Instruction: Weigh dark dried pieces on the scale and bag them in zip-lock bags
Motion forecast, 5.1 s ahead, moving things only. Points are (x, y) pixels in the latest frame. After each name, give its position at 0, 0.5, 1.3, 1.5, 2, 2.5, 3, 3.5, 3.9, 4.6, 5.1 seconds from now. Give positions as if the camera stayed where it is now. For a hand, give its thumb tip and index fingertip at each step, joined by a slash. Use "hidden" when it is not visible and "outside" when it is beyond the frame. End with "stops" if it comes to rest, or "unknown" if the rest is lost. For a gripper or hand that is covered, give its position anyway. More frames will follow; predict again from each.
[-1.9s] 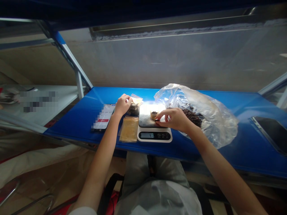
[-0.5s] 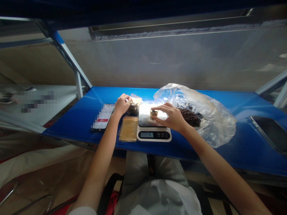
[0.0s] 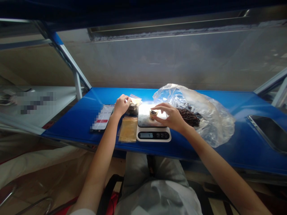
dark dried piece: hidden hidden hidden (168, 109) (170, 105) (166, 102) (154, 110) stops
right hand: (154, 115)/(152, 111) (168, 111)/(166, 107) (170, 112)/(166, 109) (171, 112)/(167, 109) (168, 106)/(169, 104) (163, 103)/(165, 101) (154, 109)/(154, 108) (154, 111)/(152, 109) (151, 115)/(149, 110) (151, 115)/(149, 106) (151, 115)/(150, 107)

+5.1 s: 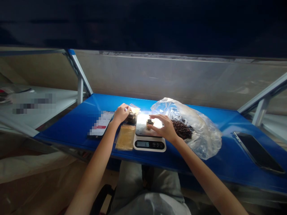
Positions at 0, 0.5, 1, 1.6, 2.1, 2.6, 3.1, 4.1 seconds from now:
left hand: (129, 108)/(130, 111) (126, 104)/(128, 108) (125, 104)/(126, 108) (124, 103)/(127, 108) (125, 103)/(127, 108) stops
right hand: (148, 125)/(148, 117) (165, 119)/(164, 117) (164, 120)/(163, 117) (163, 123)/(161, 119) (164, 124)/(162, 120) (165, 121)/(163, 116) (162, 123)/(160, 116) (162, 123)/(160, 117)

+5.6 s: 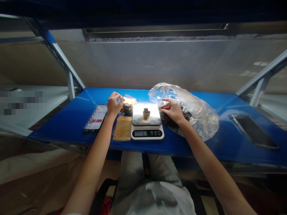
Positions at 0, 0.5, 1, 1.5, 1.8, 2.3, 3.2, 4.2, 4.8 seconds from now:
dark dried piece: hidden (160, 108) (162, 108) (159, 106) (148, 103) (147, 103) (147, 109) stops
left hand: (121, 97)/(124, 102) (121, 99)/(123, 103) (119, 103)/(122, 103) (115, 108)/(119, 102) (116, 108)/(120, 102) (113, 97)/(118, 93) (122, 95)/(128, 97) (117, 94)/(122, 99) (119, 94)/(123, 101)
right hand: (161, 110)/(161, 100) (162, 109)/(160, 101) (163, 109)/(161, 102) (159, 106)/(158, 104) (149, 104)/(147, 103) (150, 107)/(146, 102) (149, 106)/(145, 102) (166, 110)/(167, 110) (165, 111)/(165, 110)

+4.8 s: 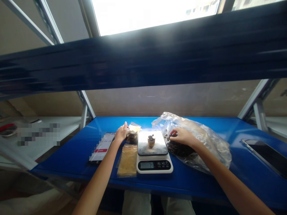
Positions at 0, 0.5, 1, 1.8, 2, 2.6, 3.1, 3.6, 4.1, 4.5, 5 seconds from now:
right hand: (171, 138)/(171, 137) (172, 137)/(172, 136) (171, 133)/(170, 134) (170, 139)/(167, 136) (170, 138)/(167, 135) (168, 140)/(166, 134) (170, 139)/(166, 133) (170, 137)/(166, 133) (168, 137)/(166, 132) (170, 135)/(167, 131) (166, 131)/(166, 126)

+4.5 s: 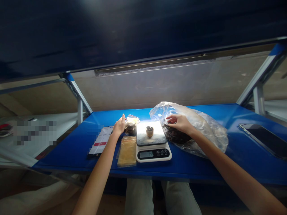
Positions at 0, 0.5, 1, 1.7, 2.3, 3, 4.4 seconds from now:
dark dried piece: hidden (165, 119) (156, 119) (148, 128) (149, 127) (149, 127) hidden
right hand: (168, 124)/(166, 121) (164, 121)/(164, 116) (157, 119)/(157, 119) (150, 129)/(147, 124) (156, 131)/(151, 121) (157, 122)/(157, 112) (168, 127)/(162, 122)

